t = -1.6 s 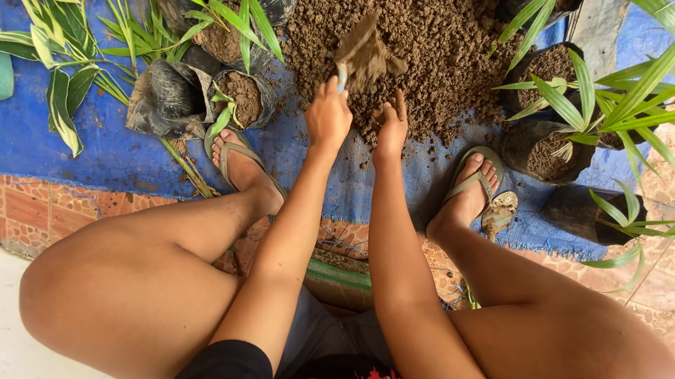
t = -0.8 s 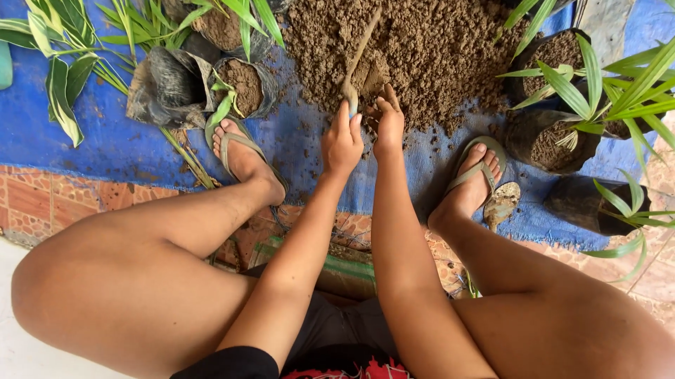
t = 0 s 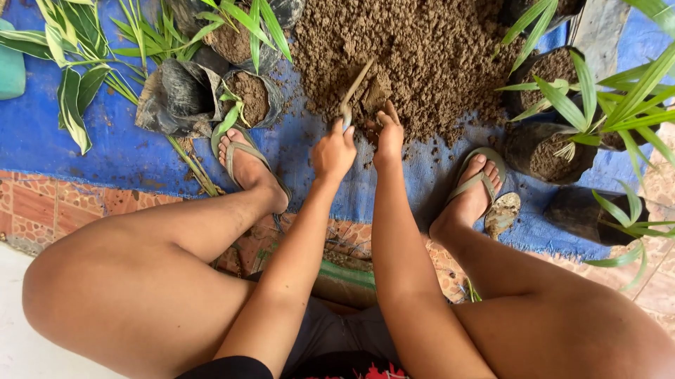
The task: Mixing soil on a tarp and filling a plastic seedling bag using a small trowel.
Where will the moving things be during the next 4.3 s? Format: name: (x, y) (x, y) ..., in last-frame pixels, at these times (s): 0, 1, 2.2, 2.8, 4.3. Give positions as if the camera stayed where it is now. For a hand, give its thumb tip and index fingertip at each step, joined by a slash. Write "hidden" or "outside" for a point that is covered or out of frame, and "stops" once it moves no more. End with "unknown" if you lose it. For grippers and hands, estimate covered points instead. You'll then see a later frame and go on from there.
small metal trowel with blue handle: (353, 91) (366, 89) (363, 80) (343, 95) (352, 71)
left hand: (353, 129)/(346, 124) (359, 131)/(352, 120) (360, 127)/(351, 116) (341, 131)/(332, 121) (350, 110)/(340, 102)

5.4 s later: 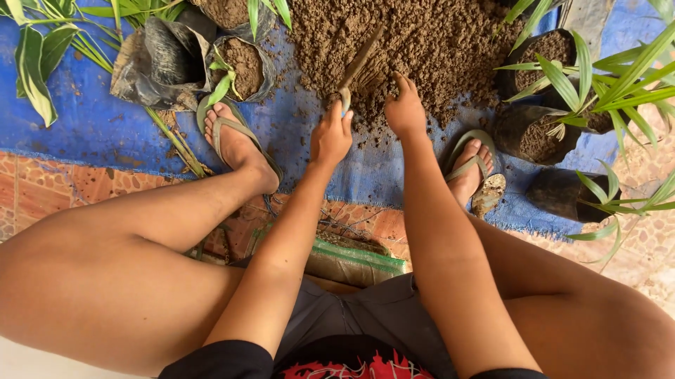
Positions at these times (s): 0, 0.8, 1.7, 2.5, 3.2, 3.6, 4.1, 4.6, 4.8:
small metal trowel with blue handle: (355, 69) (346, 97) (333, 94) (334, 61) (331, 107) (348, 65) (332, 66) (332, 81) (321, 57)
left hand: (348, 111)/(344, 103) (339, 134)/(333, 128) (322, 116)/(331, 120) (338, 110)/(324, 92) (330, 146)/(322, 137) (340, 109)/(336, 97) (331, 112)/(322, 101) (331, 122)/(323, 112) (326, 102)/(317, 92)
right hand: (389, 98)/(393, 73) (393, 115)/(395, 89) (384, 111)/(386, 84) (375, 97)/(384, 70) (367, 115)/(367, 88) (367, 128)/(367, 106) (364, 115)/(364, 94) (363, 106)/(363, 82) (363, 106)/(364, 85)

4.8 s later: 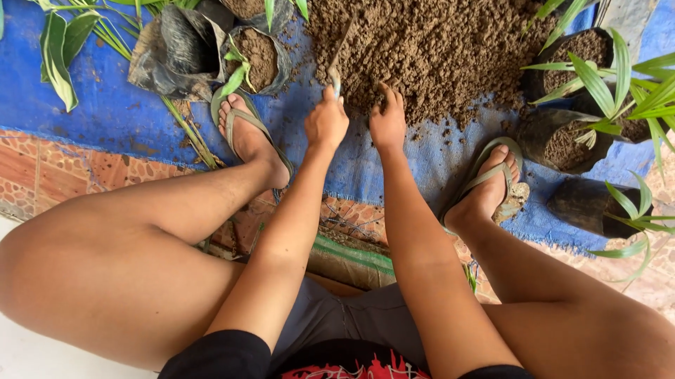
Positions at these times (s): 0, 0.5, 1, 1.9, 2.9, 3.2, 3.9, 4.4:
small metal trowel with blue handle: (339, 55) (320, 81) (368, 96) (320, 80) (328, 64) (307, 63) (341, 78) (347, 83)
left hand: (342, 101)/(333, 90) (331, 126)/(323, 121) (360, 138)/(355, 127) (329, 129)/(323, 119) (338, 115)/(329, 104) (322, 110)/(314, 101) (336, 121)/(334, 109) (338, 129)/(335, 117)
right hand: (380, 105)/(381, 84) (379, 108)/(379, 85) (406, 112)/(407, 87) (392, 111)/(395, 85) (397, 108)/(404, 93) (398, 112)/(405, 95) stops

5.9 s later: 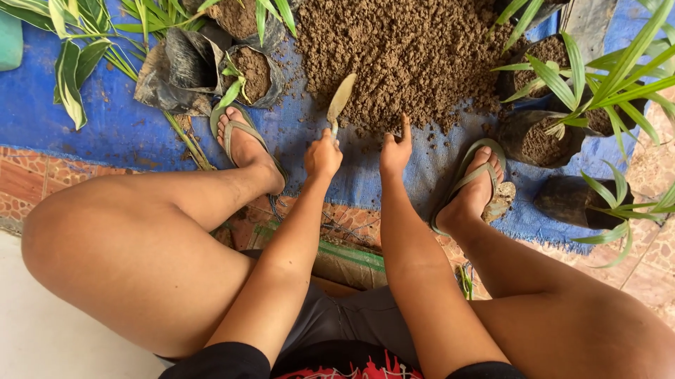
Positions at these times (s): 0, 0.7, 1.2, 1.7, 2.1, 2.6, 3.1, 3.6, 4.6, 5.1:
small metal trowel with blue handle: (339, 103) (356, 102) (358, 105) (364, 117) (351, 120) (332, 116) (308, 107) (354, 116) (366, 110) (371, 98)
left hand: (337, 143)/(331, 139) (355, 142)/(347, 139) (350, 143)/(344, 140) (354, 150)/(342, 146) (343, 156)/(338, 144) (333, 156)/(326, 153) (313, 148)/(308, 140) (346, 153)/(343, 150) (356, 150)/(352, 138) (359, 142)/(355, 133)
right hand: (392, 135)/(408, 112) (390, 138)/(404, 112) (391, 140)/(405, 113) (388, 152)/(397, 133) (397, 165)/(406, 138) (372, 177)/(371, 143) (374, 179)/(377, 144) (380, 165)/(395, 129) (383, 150)/(408, 122) (379, 151)/(395, 123)

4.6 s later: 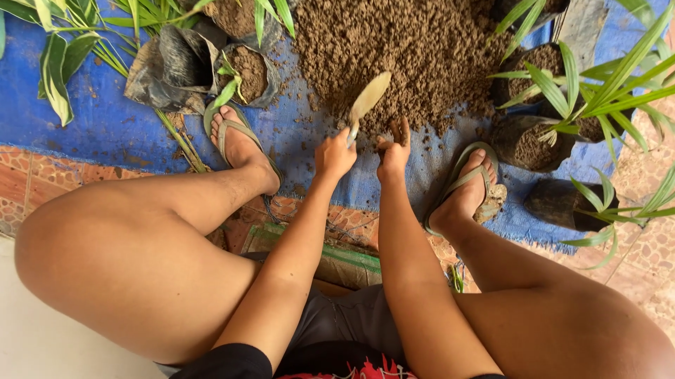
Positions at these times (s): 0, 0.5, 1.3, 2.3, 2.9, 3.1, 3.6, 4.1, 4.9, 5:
small metal trowel with blue handle: (365, 104) (371, 93) (365, 99) (367, 70) (378, 78) (371, 79) (357, 71) (357, 71) (365, 25) (371, 30)
left hand: (355, 144)/(350, 132) (358, 136)/(354, 128) (360, 126)/(359, 133) (363, 112)/(361, 111) (373, 138)/(377, 123) (373, 132)/(373, 127) (368, 127)/(364, 120) (364, 133)/(364, 121) (384, 81)/(373, 67) (373, 81)/(366, 76)
right hand: (381, 145)/(406, 118) (377, 146)/(393, 119) (376, 150)/(386, 135) (380, 151)/(390, 135) (384, 150)/(395, 134) (381, 148)/(392, 131) (380, 151)/(390, 133) stops

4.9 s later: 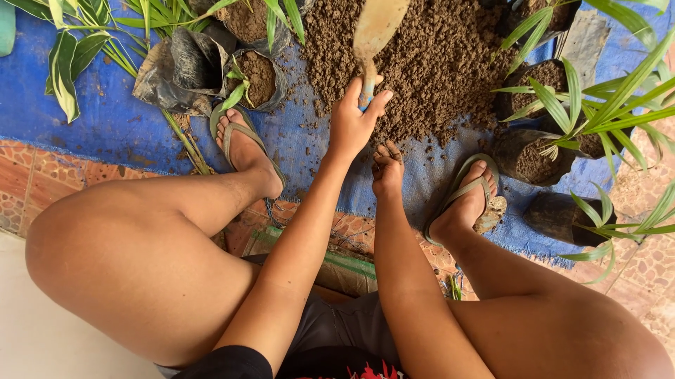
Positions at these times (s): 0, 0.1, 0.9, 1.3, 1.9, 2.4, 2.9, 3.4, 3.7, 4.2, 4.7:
small metal trowel with blue handle: (374, 40) (380, 45) (333, 97) (335, 104) (350, 85) (356, 70) (338, 86) (381, 116) (375, 130) (375, 110) (365, 118)
left hand: (392, 94)/(381, 80) (381, 94)/(373, 88) (335, 134)/(336, 134) (332, 116)/(340, 128) (348, 122)/(338, 114) (357, 110)/(347, 103) (343, 126)/(332, 125) (372, 149)/(364, 141) (365, 159)/(358, 152) (358, 141)/(355, 132) (358, 150)/(353, 143)
right hand: (378, 159)/(389, 143) (379, 159)/(389, 144) (386, 141)/(388, 139) (405, 142)/(388, 150) (406, 137)/(403, 133) (399, 128)/(394, 127) (410, 126)/(391, 141) (418, 129)/(415, 120) (432, 119)/(422, 138) (434, 121)/(436, 111) (437, 119)/(419, 132)

